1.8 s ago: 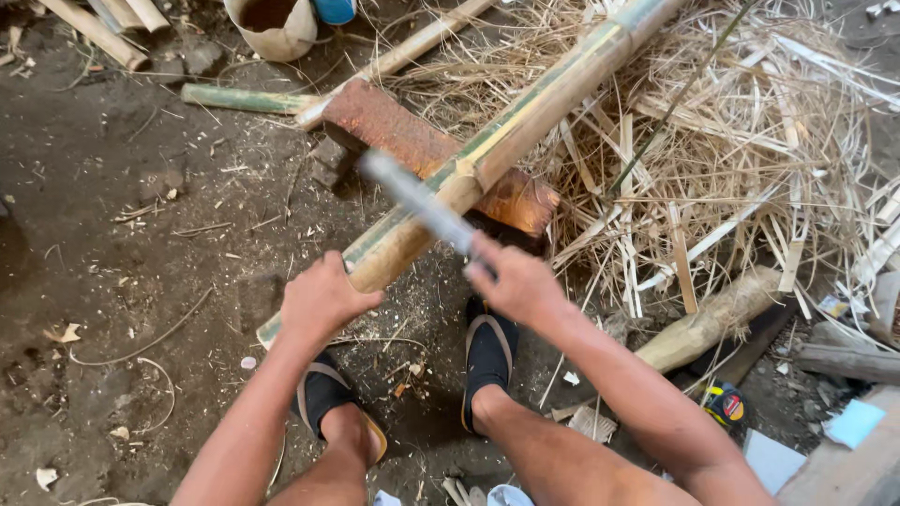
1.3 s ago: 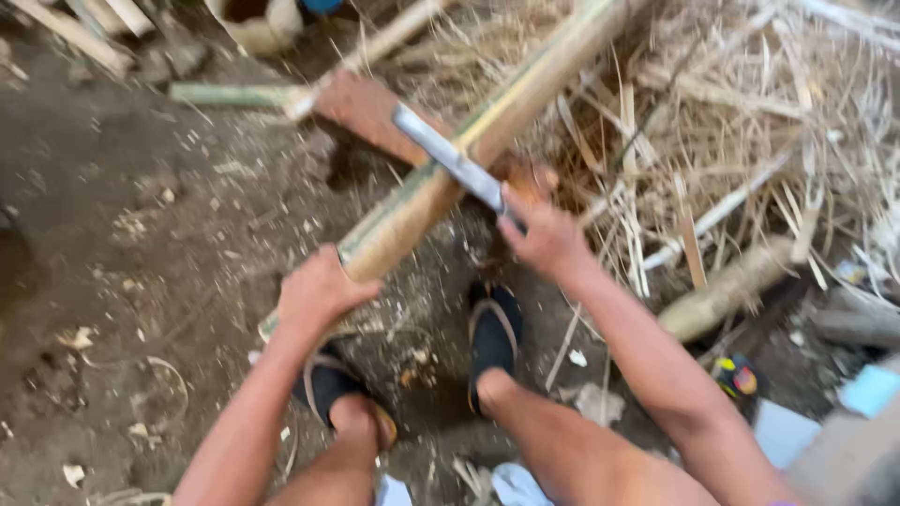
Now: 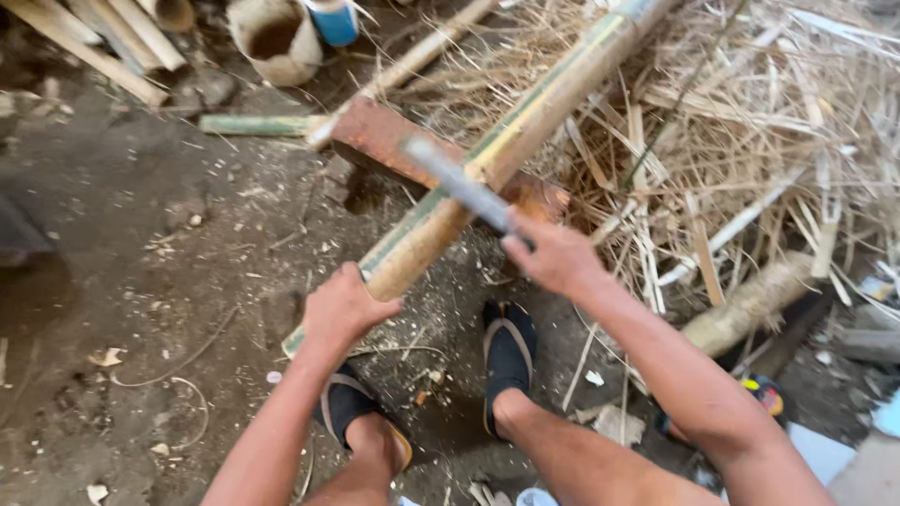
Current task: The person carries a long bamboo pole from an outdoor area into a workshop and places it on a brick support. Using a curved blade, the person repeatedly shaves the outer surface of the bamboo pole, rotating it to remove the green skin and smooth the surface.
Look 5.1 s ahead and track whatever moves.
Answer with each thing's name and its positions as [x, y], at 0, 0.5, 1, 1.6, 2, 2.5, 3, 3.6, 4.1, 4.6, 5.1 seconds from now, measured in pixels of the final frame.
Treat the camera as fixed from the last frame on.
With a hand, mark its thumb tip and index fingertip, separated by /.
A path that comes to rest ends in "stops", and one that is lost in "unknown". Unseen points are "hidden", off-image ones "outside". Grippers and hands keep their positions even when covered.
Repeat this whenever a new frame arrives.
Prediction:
long bamboo pole: [489, 164] [487, 163] [472, 180] [484, 167] [488, 165] [496, 160] [492, 167] [483, 174] [499, 160] [493, 158] [490, 159]
curved steel blade: [467, 191] [411, 246] [471, 173] [459, 204] [491, 171] [422, 242] [440, 233] [476, 178] [521, 140] [493, 162] [509, 161]
left hand: [397, 304]/[352, 281] [391, 301]/[350, 281] [392, 303]/[351, 282] [391, 297]/[352, 278] [391, 312]/[344, 269] [392, 317]/[344, 276] [390, 318]/[342, 276] [392, 315]/[347, 286] [391, 312]/[346, 280] [383, 307]/[342, 280] [376, 308]/[328, 262]
right hand: [510, 242]/[510, 215] [485, 269]/[482, 238] [500, 249]/[503, 216] [518, 237]/[517, 203] [520, 238]/[529, 209] [488, 281]/[484, 243] [506, 270]/[503, 234] [505, 244]/[511, 213] [531, 207]/[539, 185] [523, 223]/[525, 195] [531, 218]/[545, 187]

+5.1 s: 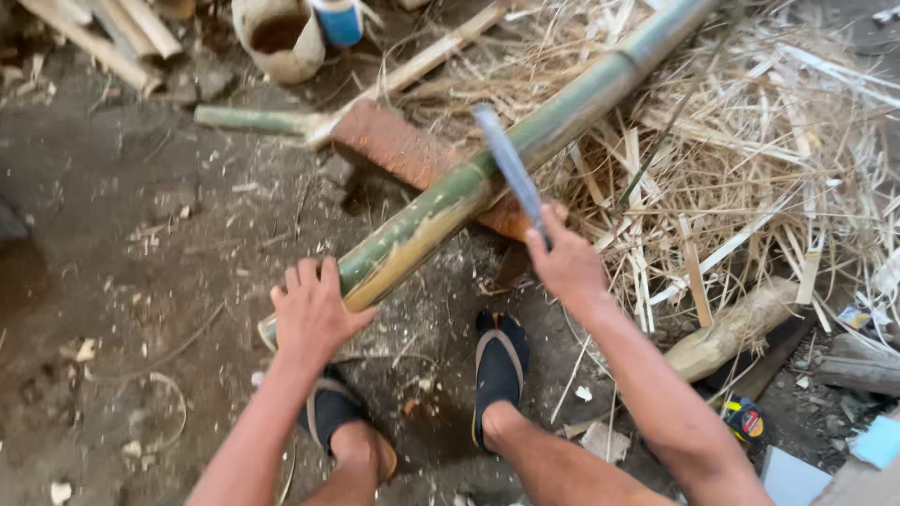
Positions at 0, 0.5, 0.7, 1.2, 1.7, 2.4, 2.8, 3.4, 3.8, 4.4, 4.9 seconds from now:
long bamboo pole: [495, 169] [493, 172] [477, 182] [498, 173] [493, 165] [487, 163] [478, 146] [477, 151] [483, 147] [512, 172] [495, 171]
curved steel blade: [513, 171] [439, 209] [481, 175] [565, 145] [468, 177] [467, 177] [480, 149] [453, 180] [477, 164] [415, 264] [496, 171]
left hand: [372, 311]/[326, 262] [379, 318]/[335, 281] [381, 322]/[338, 282] [377, 308]/[331, 275] [374, 305]/[330, 269] [364, 297]/[327, 265] [362, 288]/[328, 253] [357, 281]/[335, 262] [358, 282]/[336, 260] [376, 315]/[337, 273] [378, 313]/[340, 279]
right hand: [532, 229]/[547, 199] [484, 270]/[489, 236] [504, 261]/[518, 252] [552, 196]/[556, 184] [493, 247]/[501, 214] [487, 248]/[492, 216] [503, 214]/[506, 191] [496, 239]/[501, 206] [517, 219]/[525, 191] [484, 297]/[478, 257] [520, 238]/[527, 218]

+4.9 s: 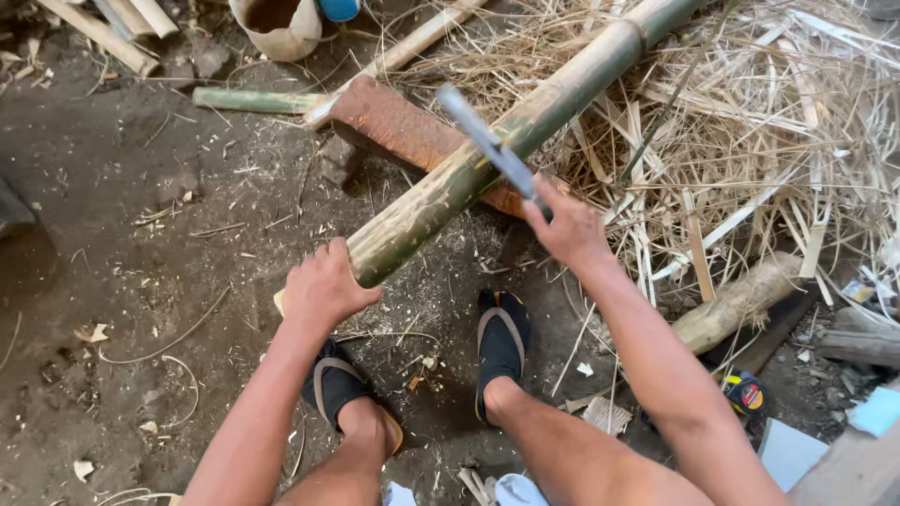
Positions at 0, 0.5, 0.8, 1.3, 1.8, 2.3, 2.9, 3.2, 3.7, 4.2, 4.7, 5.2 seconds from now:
long bamboo pole: [492, 149] [491, 138] [488, 144] [482, 139] [490, 136] [471, 125] [475, 129] [497, 134] [466, 123] [479, 145] [482, 128] [494, 131]
curved steel blade: [494, 149] [477, 147] [468, 164] [477, 144] [527, 120] [437, 157] [500, 150] [399, 236] [460, 134] [460, 158] [454, 143] [477, 153]
left hand: [378, 292]/[340, 259] [374, 281]/[334, 253] [374, 290]/[335, 257] [364, 276]/[332, 242] [362, 266]/[336, 233] [354, 262]/[340, 246] [348, 279]/[310, 223] [358, 296]/[318, 251] [347, 281]/[309, 239] [348, 306]/[312, 265] [344, 295]/[317, 252] [345, 295]/[316, 257]
right hand: [518, 216]/[525, 196] [501, 221]/[509, 193] [516, 218]/[516, 196] [495, 211]/[506, 179] [526, 179]/[529, 165] [485, 212]/[493, 176] [525, 217]/[533, 187] [472, 257]/[467, 229] [484, 222]/[479, 209] [492, 229]/[496, 196] [492, 210]/[495, 180] [514, 205]/[514, 177]

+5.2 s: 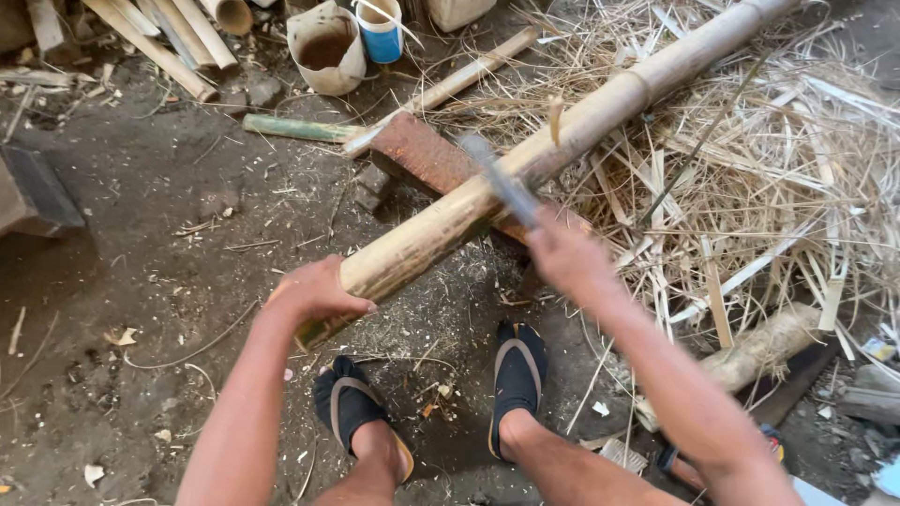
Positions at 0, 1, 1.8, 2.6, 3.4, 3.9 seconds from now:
long bamboo pole: [523, 169] [514, 176] [514, 166] [505, 168] [515, 158] [509, 156]
curved steel blade: [506, 188] [481, 202] [428, 254] [461, 201] [527, 165] [488, 205]
left hand: [370, 315]/[345, 276] [367, 311]/[349, 276] [361, 291]/[353, 269] [359, 286]/[354, 272] [363, 304]/[347, 269] [361, 296]/[340, 261]
right hand: [539, 238]/[539, 213] [532, 250]/[528, 225] [491, 276]/[486, 245] [509, 257]/[511, 227] [540, 231]/[546, 203] [541, 254]/[545, 224]

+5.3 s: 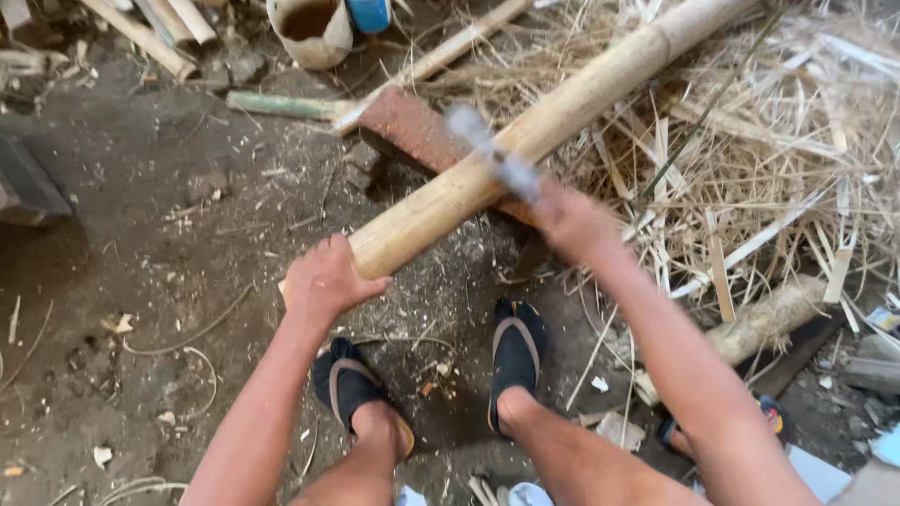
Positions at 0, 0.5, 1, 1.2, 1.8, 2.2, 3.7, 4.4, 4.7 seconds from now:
long bamboo pole: [512, 152] [526, 168] [538, 155] [534, 171] [535, 173] [523, 164] [520, 148] [504, 132] [498, 159]
curved steel blade: [501, 159] [497, 186] [564, 145] [453, 241] [600, 142] [490, 203] [493, 170] [558, 167] [569, 161]
left hand: [388, 294]/[342, 261] [396, 306]/[352, 271] [396, 302]/[353, 270] [397, 304]/[357, 274] [400, 303]/[359, 268] [391, 299]/[351, 253] [381, 278]/[341, 244] [481, 192]/[452, 133] [481, 199]/[465, 153]
right hand: [536, 204]/[541, 209] [525, 244]/[529, 218] [571, 202]/[580, 180] [521, 268]/[516, 242] [598, 183]/[617, 162] [529, 251]/[526, 226] [514, 222]/[517, 192] [572, 221]/[576, 207] [580, 211]/[586, 193]

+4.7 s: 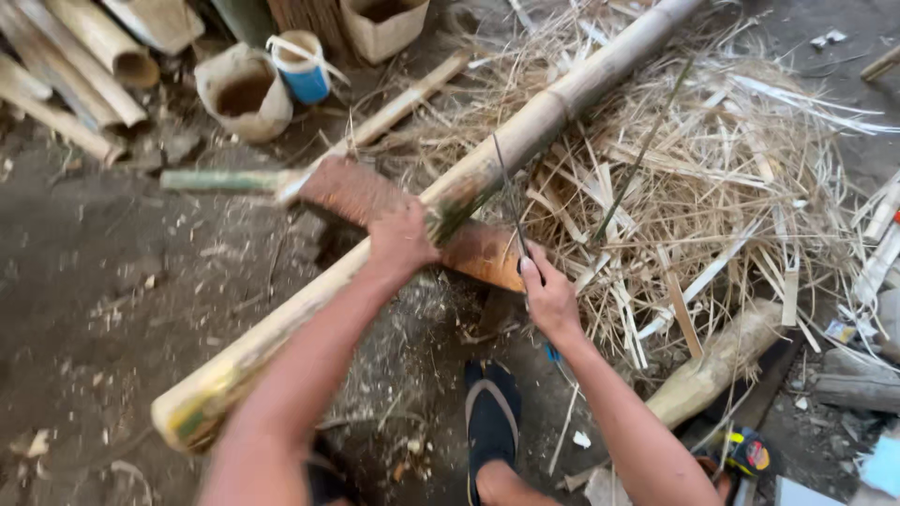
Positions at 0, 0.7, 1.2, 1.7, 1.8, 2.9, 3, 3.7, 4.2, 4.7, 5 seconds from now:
long bamboo pole: [443, 205] [334, 299] [369, 305] [367, 319] [361, 312] [374, 319] [371, 309] [367, 319] [371, 309] [381, 313] [373, 305]
curved steel blade: [512, 204] [405, 244] [401, 256] [387, 307] [430, 242] [400, 294] [440, 236] [399, 291] [483, 205] [465, 230] [449, 228]
left hand: [430, 248]/[408, 203] [317, 369]/[284, 317] [318, 400]/[276, 360] [329, 404]/[285, 365] [330, 397]/[286, 361] [341, 393]/[298, 356] [338, 389]/[299, 354] [343, 394]/[298, 355] [342, 389]/[296, 347] stops
right hand: [529, 254]/[533, 234] [440, 307]/[445, 271] [448, 316]/[454, 283] [463, 341]/[455, 311] [466, 317]/[464, 285] [466, 323]/[465, 301] [474, 301]/[475, 276] [470, 324]/[462, 288] [503, 259]/[508, 232] [486, 284]/[488, 253] [476, 302]/[480, 278]

